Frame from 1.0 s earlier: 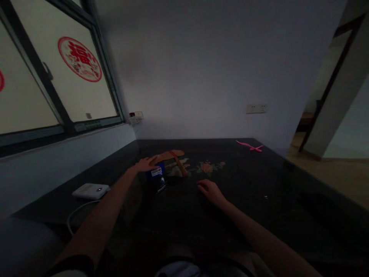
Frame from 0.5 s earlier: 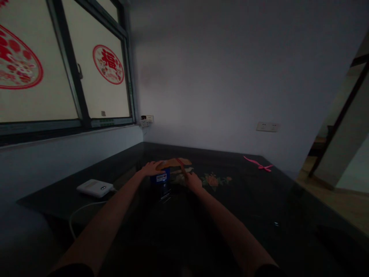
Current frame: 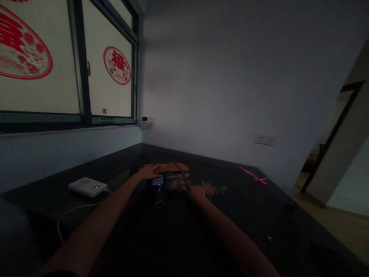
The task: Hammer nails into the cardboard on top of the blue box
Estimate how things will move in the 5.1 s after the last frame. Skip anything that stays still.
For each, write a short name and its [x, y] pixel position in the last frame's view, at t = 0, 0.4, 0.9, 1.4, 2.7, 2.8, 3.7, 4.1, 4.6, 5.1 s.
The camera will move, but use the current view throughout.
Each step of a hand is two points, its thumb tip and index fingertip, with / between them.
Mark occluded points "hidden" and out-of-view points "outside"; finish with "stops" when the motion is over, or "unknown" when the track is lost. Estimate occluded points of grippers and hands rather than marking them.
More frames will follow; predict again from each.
wooden-handled hammer: [184, 178] [211, 197] [245, 223] [252, 232] [253, 236] [252, 237] [252, 235] stops
brown cardboard piece with red stripes: [172, 167] [172, 167] [191, 171] [226, 204] [223, 212] stops
blue box with white label: [157, 180] [157, 180] [175, 184] [204, 215] [206, 226] stops
left hand: [162, 175]/[160, 164] [162, 176]/[160, 163] [181, 180]/[180, 167] [209, 216]/[208, 186] [189, 190]/[190, 179] unknown
right hand: [188, 192]/[189, 188] [213, 210]/[212, 202] [259, 250]/[248, 232] [259, 255]/[252, 241] [259, 256]/[253, 240] [259, 255]/[253, 240] [259, 255]/[254, 241] [259, 255]/[254, 241] [259, 256]/[254, 241] [254, 252]/[252, 242]

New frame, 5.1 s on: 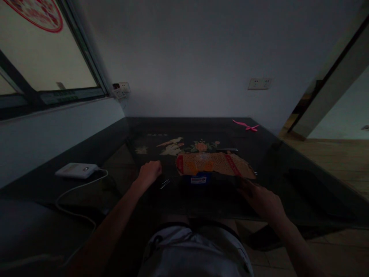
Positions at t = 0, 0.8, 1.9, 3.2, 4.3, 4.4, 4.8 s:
wooden-handled hammer: [239, 175] [241, 175] [247, 164] [221, 159] [221, 158] [221, 160] [220, 163]
left hand: [159, 171]/[161, 170] [185, 151]/[185, 149] [187, 156]/[189, 154] [188, 157]/[189, 158] stops
right hand: [241, 188]/[240, 181] [240, 189]/[241, 184] [259, 176]/[253, 165] [243, 189]/[236, 172] [242, 191]/[236, 173] [241, 191]/[234, 173] [242, 195]/[234, 177]

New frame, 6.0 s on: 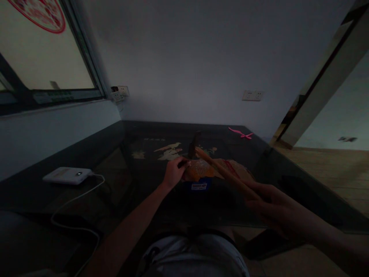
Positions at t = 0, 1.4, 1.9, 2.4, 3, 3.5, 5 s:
right hand: [244, 198]/[235, 182] [244, 200]/[235, 184] [244, 198]/[234, 181] [243, 200]/[234, 183] [245, 199]/[236, 183] [244, 200]/[235, 184] [245, 205]/[232, 187]

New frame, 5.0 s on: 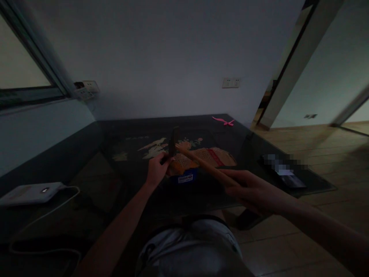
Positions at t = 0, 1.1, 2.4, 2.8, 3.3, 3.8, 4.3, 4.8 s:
wooden-handled hammer: [204, 165] [209, 168] [231, 171] [229, 170] [230, 168] [229, 169] [226, 168] [223, 168]
small metal nail: hidden hidden hidden hidden hidden [162, 170] [165, 171] [176, 152]
left hand: [173, 157]/[172, 159] [171, 158]/[171, 156] [148, 182]/[148, 184] [151, 181]/[151, 181] [148, 176]/[149, 175] [158, 170]/[157, 169] [162, 169]/[161, 169] [175, 152]/[175, 152]
right hand: [225, 190]/[214, 174] [234, 199]/[220, 179] [256, 211]/[244, 189] [255, 210]/[240, 188] [255, 210]/[244, 189] [253, 207]/[244, 189] [250, 207]/[241, 189] [248, 206]/[238, 189]

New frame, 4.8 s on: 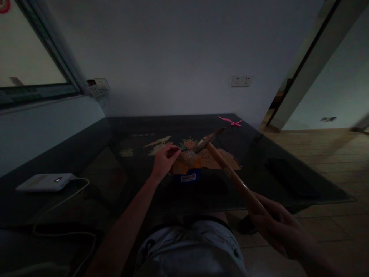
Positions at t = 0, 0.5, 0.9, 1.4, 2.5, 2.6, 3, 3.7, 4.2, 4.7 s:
wooden-handled hammer: [228, 170] [224, 167] [213, 163] [212, 154] [211, 158] [210, 157] [211, 159] stops
right hand: [253, 213]/[243, 193] [246, 206]/[234, 185] [231, 189]/[223, 173] [234, 190]/[222, 171] [232, 190]/[222, 171] [232, 190]/[222, 170] [232, 192]/[222, 174] [232, 191]/[221, 174] [232, 194]/[220, 176] [232, 192]/[222, 173]

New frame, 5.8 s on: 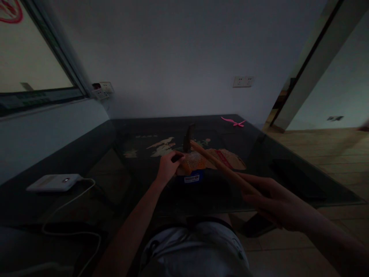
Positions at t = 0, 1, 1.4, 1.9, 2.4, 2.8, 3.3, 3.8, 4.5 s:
wooden-handled hammer: [218, 164] [228, 177] [230, 177] [231, 175] [233, 176] [230, 177] [231, 176] [231, 176] [219, 160]
small metal nail: hidden hidden hidden hidden [146, 176] [151, 164] [185, 149] [188, 153] [187, 156]
left hand: [184, 158]/[184, 157] [159, 185]/[161, 185] [162, 185]/[164, 179] [153, 186]/[153, 187] [145, 176]/[146, 176] [149, 164]/[147, 163] [184, 149]/[182, 148] [186, 153]/[187, 152] [186, 157]/[187, 155]
right hand: [240, 195]/[229, 176] [247, 224]/[235, 203] [249, 222]/[238, 205] [248, 221]/[239, 203] [248, 220]/[238, 202] [247, 220]/[239, 203] [247, 221]/[240, 204] [246, 220]/[237, 203] [239, 193]/[230, 174]

